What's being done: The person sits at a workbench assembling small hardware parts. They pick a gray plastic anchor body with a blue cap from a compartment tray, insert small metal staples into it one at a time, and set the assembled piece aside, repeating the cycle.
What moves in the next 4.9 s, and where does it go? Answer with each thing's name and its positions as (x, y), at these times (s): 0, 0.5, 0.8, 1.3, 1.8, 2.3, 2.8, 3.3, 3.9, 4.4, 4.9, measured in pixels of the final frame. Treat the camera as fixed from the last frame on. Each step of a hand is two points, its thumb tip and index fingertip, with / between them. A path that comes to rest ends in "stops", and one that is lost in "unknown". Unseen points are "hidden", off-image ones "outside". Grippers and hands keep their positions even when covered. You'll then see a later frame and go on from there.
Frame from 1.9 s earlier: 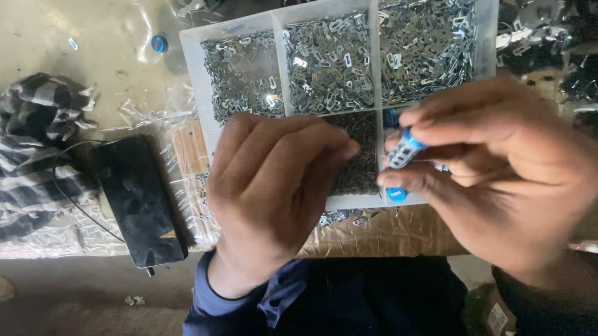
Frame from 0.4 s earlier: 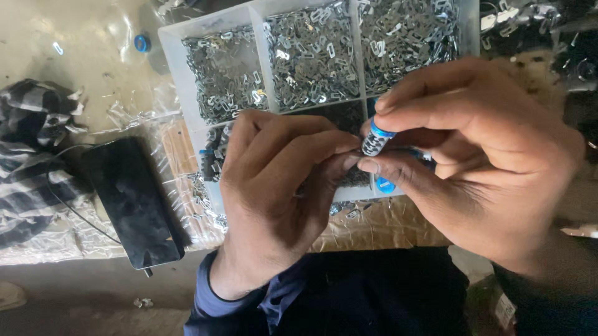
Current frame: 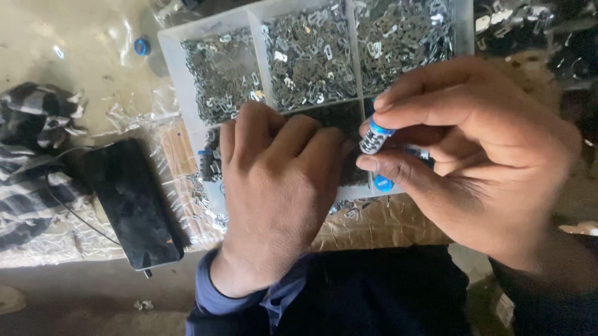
gray slotted cylinder with blue cap: (376, 137) (375, 146) (367, 157) (378, 130) (378, 150) (378, 137) (378, 132) (377, 151) (366, 149) (386, 120) (450, 280)
left hand: (342, 150)/(335, 137) (356, 163)/(337, 152) (355, 173)/(342, 170) (355, 155)/(343, 141) (356, 166)/(344, 150) (335, 153)/(327, 137) (342, 149)/(337, 136) (349, 162)/(338, 151) (347, 175)/(329, 153) (316, 176)/(334, 145) unknown
right hand: (375, 152)/(387, 113) (375, 161)/(384, 126) (370, 163)/(376, 144) (378, 146)/(389, 107) (375, 161)/(387, 129) (378, 154)/(391, 116) (382, 150)/(397, 107) (373, 168)/(390, 125) (372, 160)/(378, 134) (396, 151)/(413, 99) (442, 298)/(467, 279)

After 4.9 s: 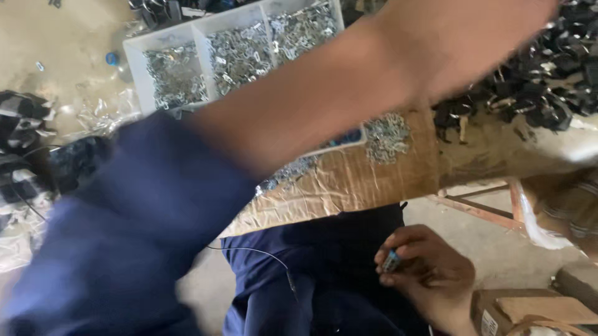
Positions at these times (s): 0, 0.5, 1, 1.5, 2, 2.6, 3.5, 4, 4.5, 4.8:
gray slotted cylinder with blue cap: (391, 260) (387, 248) (534, 229) (437, 139) (485, 165) (316, 289) (294, 268) (317, 262) (336, 255) (304, 284)
right hand: (387, 279)/(403, 256) (381, 263)/(398, 240) (489, 236)/(538, 219) (421, 152)/(451, 137) (459, 183)/(505, 153) (321, 314)/(318, 281) (294, 290)/(292, 257) (319, 283)/(320, 243) (337, 279)/(338, 241) (314, 301)/(306, 271)

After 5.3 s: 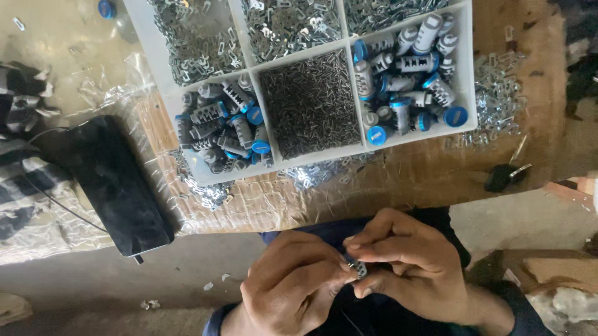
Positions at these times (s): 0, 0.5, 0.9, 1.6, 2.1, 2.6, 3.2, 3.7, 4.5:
gray slotted cylinder with blue cap: (356, 266) (339, 272) (400, 255) (381, 253) (461, 277) (394, 253) (374, 246) (364, 266) (360, 263)
left hand: (354, 271)/(340, 263) (335, 292)/(331, 276) (332, 232)/(324, 204) (375, 273)/(388, 265) (408, 224)/(423, 192) (380, 278)/(382, 273) (370, 262)/(368, 255) (362, 281)/(366, 275) (349, 290)/(359, 278)
right hand: (364, 284)/(357, 255) (353, 294)/(338, 268) (403, 282)/(398, 237) (385, 276)/(383, 242) (450, 294)/(466, 259) (395, 276)/(400, 232) (378, 266)/(382, 227) (374, 290)/(367, 253) (367, 292)/(360, 250)

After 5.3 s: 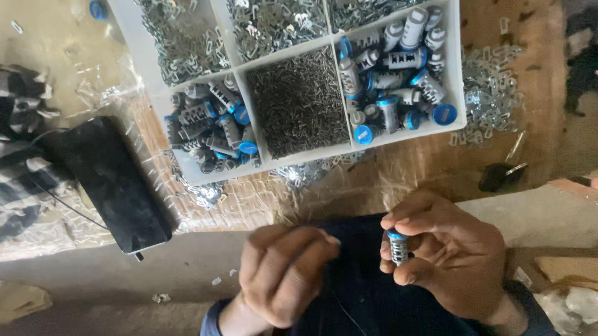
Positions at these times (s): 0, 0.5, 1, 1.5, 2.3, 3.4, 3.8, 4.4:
gray slotted cylinder with blue cap: (398, 247) (370, 245) (464, 255) (461, 275) (396, 250) (345, 251) (342, 268) (360, 238)
left hand: (326, 233)/(330, 224) (361, 259)/(359, 254) (421, 209)/(434, 166) (410, 216)/(403, 164) (377, 266)/(378, 256) (322, 264)/(320, 260) (332, 284)/(319, 241) (289, 245)/(279, 243)
right hand: (401, 273)/(402, 221) (375, 268)/(378, 227) (456, 280)/(469, 235) (455, 300)/(466, 251) (397, 270)/(401, 227) (349, 274)/(346, 231) (348, 291)/(338, 252) (357, 262)/(362, 215)

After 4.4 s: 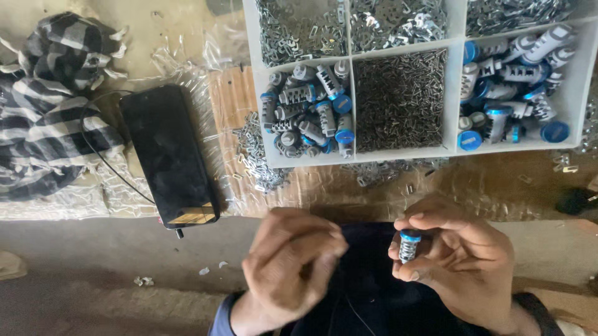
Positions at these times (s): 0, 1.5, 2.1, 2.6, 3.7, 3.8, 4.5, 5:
gray slotted cylinder with blue cap: (408, 245) (406, 256) (389, 267) hidden hidden hidden hidden hidden
black-headed keys on a ring: (575, 200) (339, 318) (350, 259) hidden hidden hidden hidden hidden
gray slotted cylinder with blue cap: hidden hidden hidden hidden hidden (484, 103) (498, 97) (448, 104)
left hand: (341, 243)/(334, 239) (345, 302)/(318, 293) (338, 261)/(330, 251) (333, 227)/(328, 222) (382, 92)/(377, 84) (383, 102)/(387, 83) (376, 110)/(378, 100) (400, 119)/(413, 89)
right hand: (401, 270)/(414, 223) (416, 254)/(415, 237) (410, 258)/(410, 258) (404, 266)/(381, 247) (511, 119)/(497, 79) (509, 121)/(487, 81) (530, 107)/(514, 65) (455, 113)/(444, 79)

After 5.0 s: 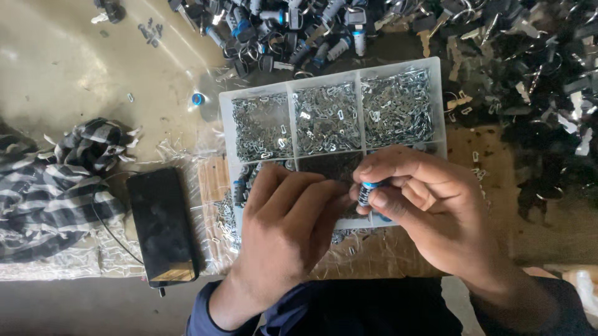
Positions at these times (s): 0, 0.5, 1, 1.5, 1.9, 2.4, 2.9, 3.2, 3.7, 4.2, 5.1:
left hand: (337, 201)/(339, 184) (342, 200)/(345, 191) (344, 204)/(339, 198) (351, 202)/(341, 193) (352, 203)/(340, 195) (341, 202)/(325, 188) (348, 210)/(333, 209) (349, 209)/(330, 209) (348, 214)/(327, 213) (351, 208)/(329, 203) (354, 194)/(346, 185)
right hand: (373, 198)/(362, 176) (370, 209)/(370, 169) (371, 212)/(376, 178) (370, 211)/(375, 180) (368, 214)/(376, 185) (370, 208)/(374, 178) (364, 213)/(373, 186) (365, 208)/(367, 183) (366, 212)/(369, 191) (369, 207)/(373, 188) (371, 201)/(378, 169)

